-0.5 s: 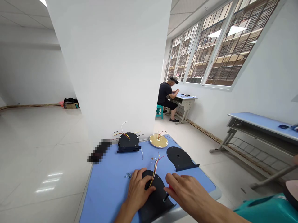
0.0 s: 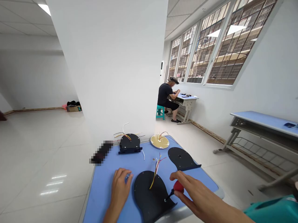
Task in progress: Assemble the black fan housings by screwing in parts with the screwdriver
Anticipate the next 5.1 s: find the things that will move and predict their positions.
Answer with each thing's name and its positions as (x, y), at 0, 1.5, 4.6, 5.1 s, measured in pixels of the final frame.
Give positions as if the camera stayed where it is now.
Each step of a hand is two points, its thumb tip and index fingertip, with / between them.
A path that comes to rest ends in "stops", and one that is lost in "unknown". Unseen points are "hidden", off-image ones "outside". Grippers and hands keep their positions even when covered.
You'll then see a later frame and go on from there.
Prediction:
red-handled screwdriver: (176, 189) (164, 186) hidden hidden
left hand: (131, 175)/(133, 173) (143, 199)/(149, 196) unknown
right hand: (177, 190)/(171, 184) (163, 188)/(162, 189) (144, 208)/(147, 204) (147, 209)/(145, 206)

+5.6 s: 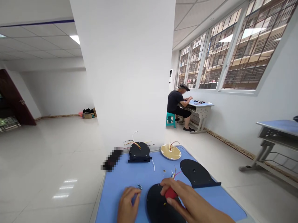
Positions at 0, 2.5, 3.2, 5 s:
red-handled screwdriver: (170, 194) (154, 190) (148, 189) hidden
right hand: (170, 197)/(161, 193) (155, 193)/(147, 189) (145, 190)/(145, 186) (143, 186)/(144, 185)

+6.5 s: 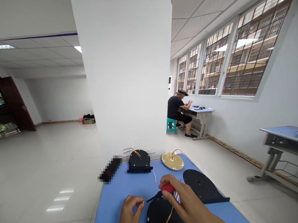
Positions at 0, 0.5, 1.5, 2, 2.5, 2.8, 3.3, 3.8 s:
red-handled screwdriver: (164, 190) (158, 195) (159, 183) (158, 183) (157, 186) (158, 187) stops
right hand: (163, 190)/(160, 187) (160, 197)/(155, 195) (160, 182)/(158, 183) (154, 182)/(154, 181) (155, 184)/(156, 181) (156, 181)/(155, 179) (157, 183)/(154, 182) (158, 186)/(153, 183)

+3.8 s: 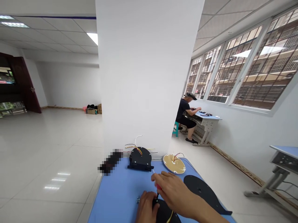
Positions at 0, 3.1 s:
red-handled screwdriver: (158, 189) (203, 217)
left hand: (153, 206)/(159, 198) (167, 211)/(173, 210)
right hand: (159, 186)/(154, 182) (200, 215)/(194, 209)

